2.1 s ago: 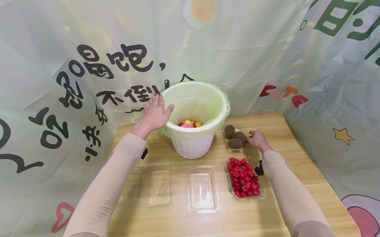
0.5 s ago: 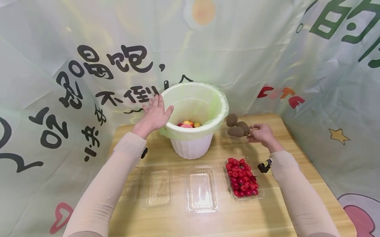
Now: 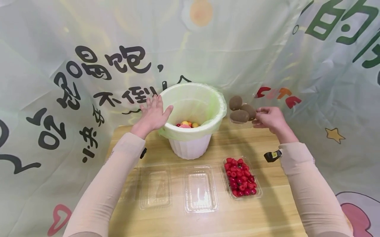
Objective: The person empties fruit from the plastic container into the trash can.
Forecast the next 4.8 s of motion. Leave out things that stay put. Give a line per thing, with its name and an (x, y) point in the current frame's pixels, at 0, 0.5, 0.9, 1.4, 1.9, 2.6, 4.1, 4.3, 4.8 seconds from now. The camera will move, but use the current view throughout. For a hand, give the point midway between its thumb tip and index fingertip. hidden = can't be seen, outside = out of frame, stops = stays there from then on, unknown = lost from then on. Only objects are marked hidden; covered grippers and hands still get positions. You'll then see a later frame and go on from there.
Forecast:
small clear plastic container: (241, 111) (238, 94) (220, 85) (204, 79) (198, 80) (193, 77) (195, 73) stops
brown kiwi: (236, 103) (230, 84) (211, 79) (195, 75) (189, 74) (184, 78) (194, 89) (195, 89) (193, 98)
brown kiwi: (248, 112) (244, 94) (226, 88) (210, 85) (205, 84) (202, 86) hidden hidden hidden
brown kiwi: (239, 117) (235, 100) (217, 96) (200, 95) (194, 95) (190, 97) hidden hidden hidden
right hand: (260, 113) (256, 94) (239, 88) (223, 85) (217, 83) (213, 80) (216, 79) stops

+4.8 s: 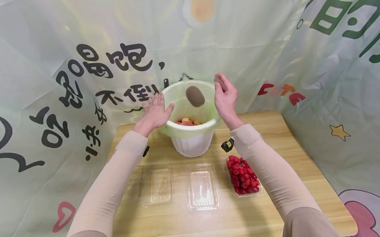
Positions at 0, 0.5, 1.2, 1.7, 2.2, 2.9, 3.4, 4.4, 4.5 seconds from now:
small clear plastic container: (198, 70) (202, 70) (225, 71) (242, 79) (252, 93) (242, 119) (236, 131) (235, 138) (234, 137)
right hand: (220, 77) (224, 76) (245, 77) (260, 86) (263, 105) (259, 124) (255, 131) (253, 136) (253, 136)

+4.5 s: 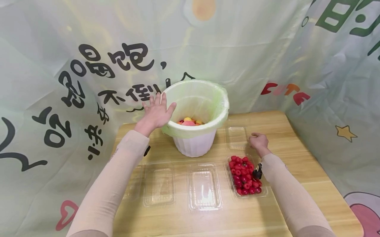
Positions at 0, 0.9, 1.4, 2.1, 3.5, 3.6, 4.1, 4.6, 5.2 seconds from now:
clear plastic berry container: (246, 176) (246, 176) (246, 176) (246, 177) (246, 177) (245, 177) (245, 177) (246, 176) (250, 166)
pile of red berries and cherries: (245, 176) (245, 176) (245, 176) (245, 176) (245, 176) (244, 176) (244, 176) (245, 175) (249, 164)
right hand: (256, 137) (266, 148) (265, 160) (259, 168) (257, 173) (256, 173) (257, 174) (259, 173) (264, 164)

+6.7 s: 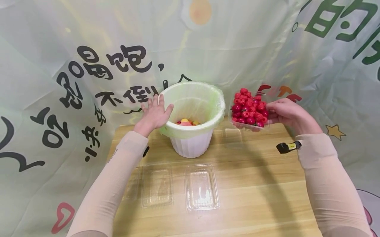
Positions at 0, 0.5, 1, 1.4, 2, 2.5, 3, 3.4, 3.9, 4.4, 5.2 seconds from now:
clear plastic berry container: (250, 112) (234, 97) (214, 89) (204, 88) (198, 87) (197, 85) (198, 82) (196, 81) stops
pile of red berries and cherries: (249, 109) (233, 95) (213, 88) (204, 87) (198, 87) (197, 86) (197, 88) stops
right hand: (266, 110) (249, 95) (231, 89) (221, 88) (215, 82) (214, 77) (214, 72) (214, 71) stops

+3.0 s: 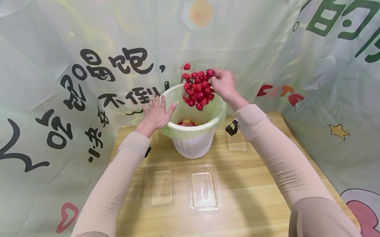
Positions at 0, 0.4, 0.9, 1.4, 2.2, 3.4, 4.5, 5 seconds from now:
pile of red berries and cherries: (198, 89) (198, 89) (197, 89) (198, 88) (199, 90) (201, 93) (198, 95) (195, 121)
right hand: (215, 73) (214, 71) (214, 69) (216, 68) (215, 68) (218, 66) stops

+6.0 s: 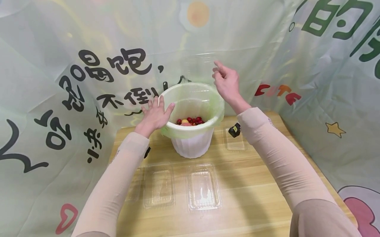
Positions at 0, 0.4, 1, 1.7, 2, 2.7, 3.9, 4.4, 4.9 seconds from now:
clear plastic berry container: (200, 76) (211, 72) (235, 75) (246, 92) (241, 103) (242, 124) (238, 165) (237, 174) (238, 175)
right hand: (219, 65) (231, 62) (257, 66) (264, 86) (259, 97) (254, 118) (248, 158) (248, 167) (249, 169)

